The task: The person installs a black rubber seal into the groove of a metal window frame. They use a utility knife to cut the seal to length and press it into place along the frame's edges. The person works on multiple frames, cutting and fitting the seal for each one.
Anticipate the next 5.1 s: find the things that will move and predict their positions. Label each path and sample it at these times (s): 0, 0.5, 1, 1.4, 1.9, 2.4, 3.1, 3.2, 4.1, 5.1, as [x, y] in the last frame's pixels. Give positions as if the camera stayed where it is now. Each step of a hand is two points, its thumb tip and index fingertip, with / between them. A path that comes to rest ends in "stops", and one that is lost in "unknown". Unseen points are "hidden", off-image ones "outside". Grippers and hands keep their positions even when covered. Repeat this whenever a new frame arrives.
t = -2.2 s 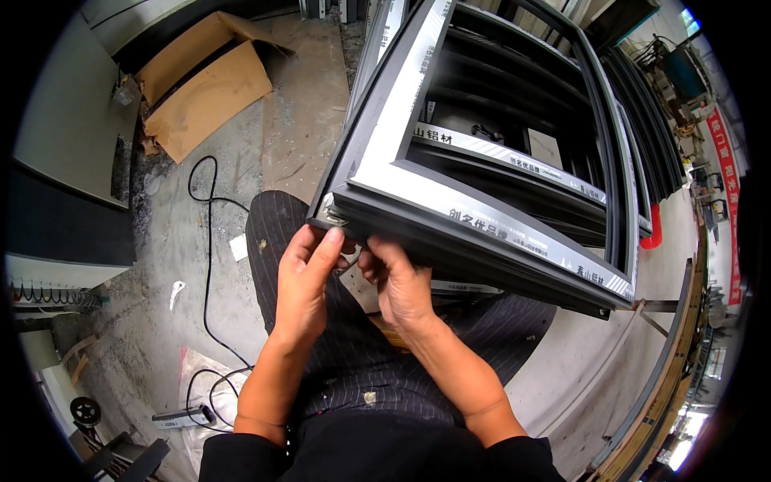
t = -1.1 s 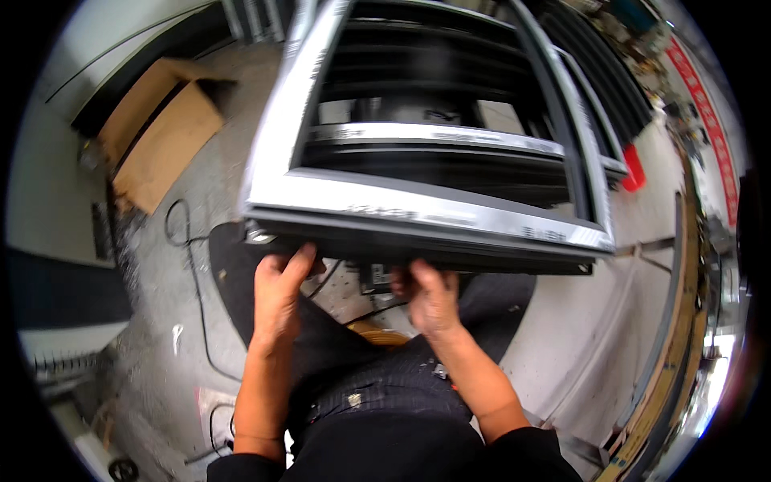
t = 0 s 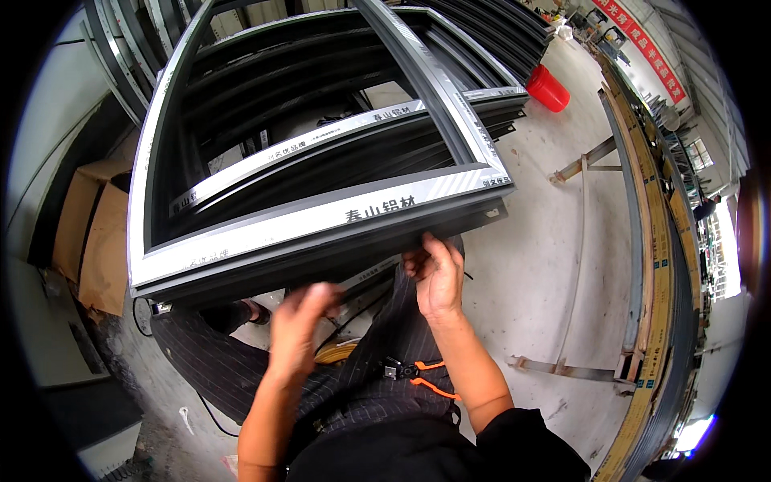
black metal window frame with white tape: [311, 145] [312, 139] [314, 131] [212, 164] [160, 185] [138, 220] [163, 257] [160, 263] [160, 294] [163, 344]
left hand: [321, 284]/[337, 288] [391, 248]/[394, 254] [370, 245]/[387, 231] [145, 360]/[156, 340] [117, 360]/[132, 344] [191, 316]/[175, 318] [144, 388]/[140, 385] [162, 382]/[157, 378] [165, 406]/[174, 392] [171, 447]/[183, 435]
right hand: [429, 234]/[421, 240] [419, 236]/[404, 246] [420, 271]/[418, 263] [312, 190]/[313, 170] [296, 90]/[321, 91] [245, 169]/[271, 166] [345, 254]/[368, 241] [334, 265]/[361, 254] [175, 415]/[182, 392] [128, 368]/[135, 352]

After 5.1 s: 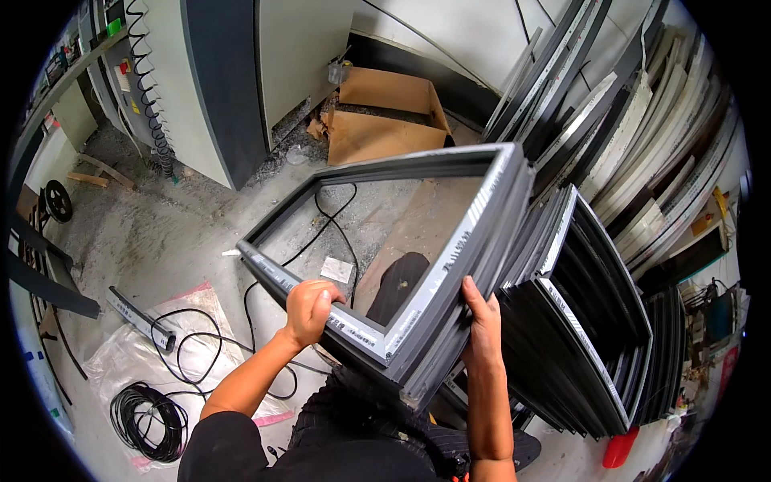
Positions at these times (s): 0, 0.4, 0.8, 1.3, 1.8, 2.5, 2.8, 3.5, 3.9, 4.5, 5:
black metal window frame with white tape: [392, 259] [361, 180] [250, 117] [235, 112] [252, 139] [254, 131] stops
long black rubber seal strip: [249, 301] [249, 301] [249, 301] [249, 301] [249, 301] [354, 342] [302, 249] [314, 254] [328, 323] [444, 387] [465, 412]
left hand: [330, 296]/[337, 306] [282, 264]/[257, 187] [220, 147]/[171, 132] [168, 121]/[146, 123] [330, 225]/[323, 216] [399, 268]/[395, 265] [397, 285]/[396, 283] [396, 275]/[398, 282] [311, 353]/[299, 353] [313, 313]/[310, 312] [510, 401]/[497, 405]
right hand: [467, 280]/[458, 273] [395, 108]/[387, 126] [346, 103]/[329, 134] [530, 336]/[520, 333] [457, 420]/[451, 425] [370, 372]/[368, 372] [367, 359]/[370, 356] [377, 359]/[376, 353] [485, 396]/[481, 396] [518, 401]/[522, 398] [515, 414]/[527, 398]

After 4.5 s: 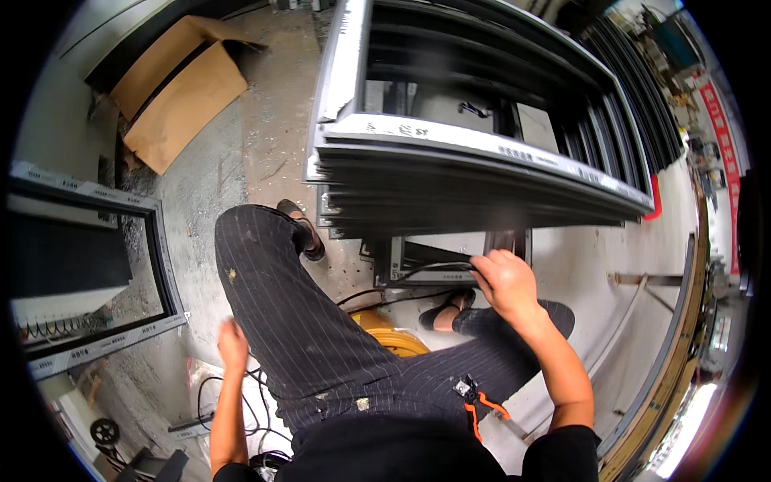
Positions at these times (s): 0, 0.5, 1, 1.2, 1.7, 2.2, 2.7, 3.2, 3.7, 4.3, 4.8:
long black rubber seal strip: [404, 277] [428, 312] [445, 285] [440, 287] [436, 305] [415, 294] [390, 291] [398, 296] [407, 299] [385, 295] [264, 174]
left hand: [234, 325]/[234, 325] [445, 314]/[435, 321] [443, 330]/[447, 326] [429, 340]/[421, 332] [433, 347]/[439, 352] [423, 328]/[433, 324] [402, 314]/[419, 321] [418, 325]/[425, 318] [416, 325]/[422, 318] [405, 325]/[404, 323] [322, 143]/[332, 140]
right hand: [477, 273]/[479, 267] [468, 321]/[469, 296] [469, 304]/[471, 285] [463, 303]/[474, 274] [459, 329]/[452, 307] [453, 389]/[461, 371] [442, 372]/[448, 351] [403, 379]/[405, 351] [413, 367]/[413, 349] [437, 402]/[452, 382] [483, 351]/[461, 350]

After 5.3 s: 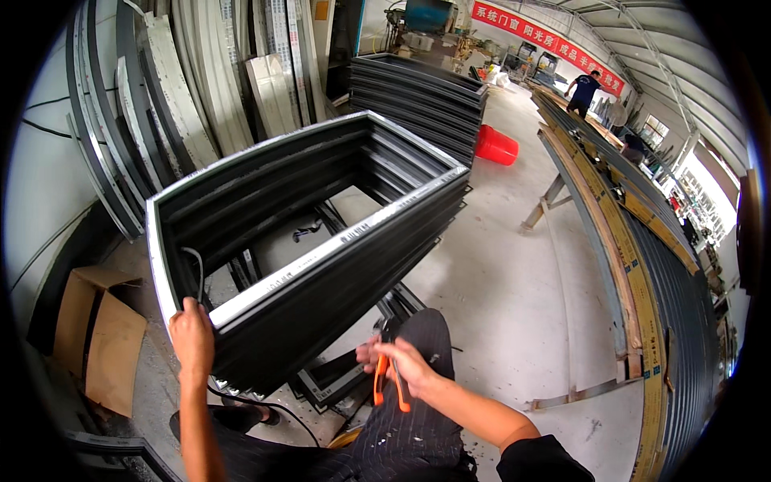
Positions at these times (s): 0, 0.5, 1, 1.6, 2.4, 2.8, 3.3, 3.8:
black metal window frame with white tape: [295, 199] [297, 236] [296, 238] [281, 270] stops
long black rubber seal strip: [202, 325] [236, 350] [249, 360] [304, 399] [316, 417] [317, 420] stops
orange-handled cutting pliers: [388, 374] [373, 321] [379, 340] [348, 444] [315, 435] [318, 436] [357, 415] [405, 452]
left hand: [199, 308]/[195, 313] [239, 358]/[233, 360] [262, 381]/[257, 373] [302, 421]/[317, 416] [311, 438]/[305, 433] [312, 436]/[307, 434] [313, 437]/[308, 435] [315, 439]/[315, 431]
right hand: [377, 345]/[370, 342] [362, 298]/[365, 303] [376, 310]/[373, 317] [374, 450]/[352, 439] [356, 444]/[338, 419] [357, 444]/[342, 424] [388, 418]/[373, 402] [425, 457]/[413, 442]

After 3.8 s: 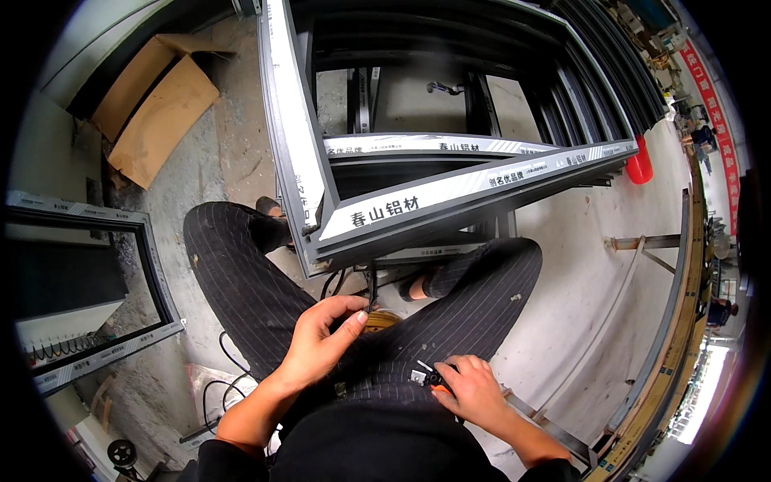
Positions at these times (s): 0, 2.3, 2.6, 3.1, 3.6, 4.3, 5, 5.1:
long black rubber seal strip: [371, 299] [398, 320] [397, 319] [387, 364] [268, 298] [309, 273] [312, 281] [313, 281]
left hand: [364, 318]/[365, 305] [387, 340]/[385, 331] [391, 337]/[391, 329] [363, 384]/[376, 377] [244, 277]/[259, 268] [306, 262]/[295, 253] [313, 263]/[305, 269] [313, 263]/[305, 269]
right hand: [438, 392]/[440, 369] [666, 449]/[633, 472] unknown

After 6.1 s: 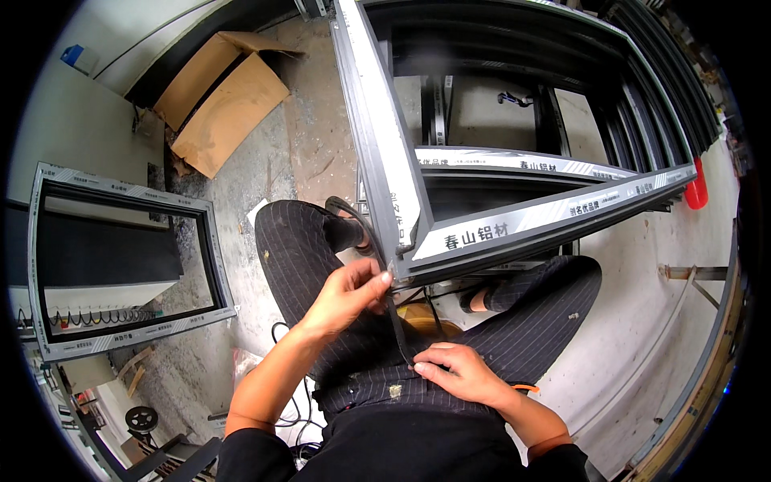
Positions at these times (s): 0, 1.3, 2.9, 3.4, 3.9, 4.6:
long black rubber seal strip: [389, 289] [379, 269] stops
left hand: [389, 272]/[382, 286] [353, 185]/[360, 194] [369, 178]/[361, 186] [365, 186]/[370, 210] [373, 197]/[372, 211] [357, 210]/[370, 222]

